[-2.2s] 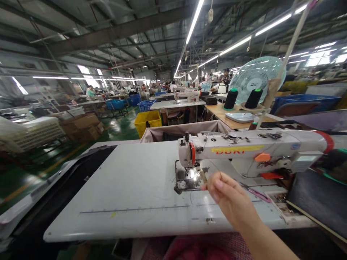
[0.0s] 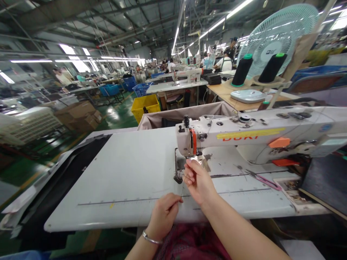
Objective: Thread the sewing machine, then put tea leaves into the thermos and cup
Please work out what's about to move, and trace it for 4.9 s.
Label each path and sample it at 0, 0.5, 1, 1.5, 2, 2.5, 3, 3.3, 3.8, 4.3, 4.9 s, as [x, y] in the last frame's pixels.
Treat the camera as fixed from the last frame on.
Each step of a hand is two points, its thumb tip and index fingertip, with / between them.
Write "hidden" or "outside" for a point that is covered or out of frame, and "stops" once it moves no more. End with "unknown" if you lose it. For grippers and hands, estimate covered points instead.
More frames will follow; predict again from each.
pink thread snips: [264, 180] [264, 180] [264, 180] [264, 180] [264, 180] [264, 180] [251, 175] [255, 180] [234, 176] [215, 172] [225, 172]
black sewing thread: [184, 181] [191, 182] [192, 182] [184, 183] [183, 168] [193, 165] [192, 184] [167, 206] [160, 216] hidden hidden
left hand: [176, 202]/[182, 204] [176, 207]/[182, 210] [176, 206]/[183, 209] [177, 206]/[183, 209] [181, 176]/[181, 166] [192, 170]/[194, 158] [188, 185]/[189, 187] [157, 232]/[160, 228] [143, 255]/[150, 252] [134, 224]/[137, 212] [141, 223]/[141, 209]
right hand: [187, 159]/[189, 166] [198, 161]/[205, 166] [199, 158]/[201, 169] [198, 159]/[190, 162] [186, 159]/[188, 162] [193, 159]/[197, 163] [250, 179]/[246, 174] [257, 188]/[253, 180] [161, 239]/[148, 232] [206, 181]/[207, 170] [154, 223]/[152, 212]

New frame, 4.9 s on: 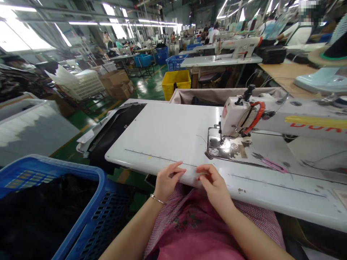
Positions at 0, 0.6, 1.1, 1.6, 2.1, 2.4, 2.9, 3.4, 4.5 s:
pink thread snips: [272, 164] [272, 164] [272, 164] [272, 164] [265, 157] [251, 151] [238, 150] [240, 146] [242, 146]
black sewing thread: hidden hidden hidden hidden [232, 144] [230, 143] [229, 143] [228, 137] [234, 140]
left hand: [184, 174]/[183, 164] [168, 197]/[172, 201] [149, 184]/[152, 175] [217, 169]/[236, 161] [231, 145]/[231, 147] [228, 144]/[228, 145] [226, 141]/[227, 143] [226, 137]/[226, 138] [231, 139]/[231, 141]
right hand: [198, 177]/[196, 169] [171, 187]/[169, 194] [223, 154]/[221, 146] [236, 174]/[227, 167] [270, 157]/[266, 153] [252, 149]/[249, 146] [234, 145]/[234, 145] [236, 144]/[236, 141] [240, 145]/[240, 144]

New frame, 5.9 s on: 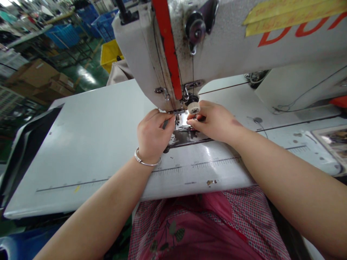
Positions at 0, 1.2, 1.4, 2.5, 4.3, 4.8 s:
left hand: [173, 118]/[173, 120] [174, 118]/[174, 120] [174, 118]/[174, 121] [173, 117]/[170, 125] [184, 151]/[189, 154] [171, 140]/[173, 143]
right hand: [191, 121]/[191, 121] [193, 121]/[194, 122] [193, 121]/[194, 122] [188, 118]/[188, 119] [172, 120]/[178, 125] [168, 117]/[176, 121]

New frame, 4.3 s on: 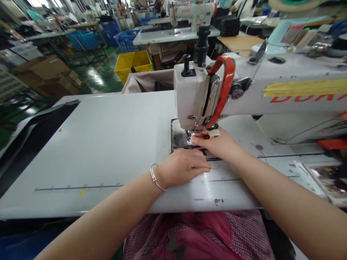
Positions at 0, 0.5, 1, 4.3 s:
left hand: [209, 170]/[210, 172] [193, 158]/[195, 160] [181, 137]/[184, 140] [186, 138]/[188, 139]
right hand: [195, 140]/[198, 144] [188, 135]/[194, 139] [189, 134]/[192, 137] [210, 125]/[213, 129]

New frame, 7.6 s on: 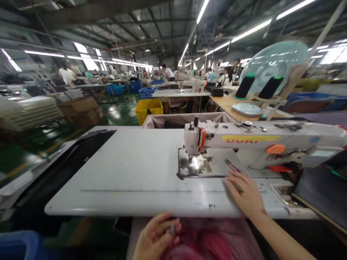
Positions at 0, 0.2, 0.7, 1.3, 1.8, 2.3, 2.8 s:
metal bobbin case: hidden [178, 211] [213, 227] [206, 219] [191, 192] [186, 188] [186, 188]
silver bobbin: hidden hidden hidden [224, 228] [233, 235] [216, 218] [207, 232]
right hand: [228, 186]/[226, 182] [208, 208]/[205, 204] [217, 230]/[215, 220] [226, 230]/[224, 224] [242, 240]/[233, 230] [220, 229]/[222, 220] [213, 231]/[204, 218]

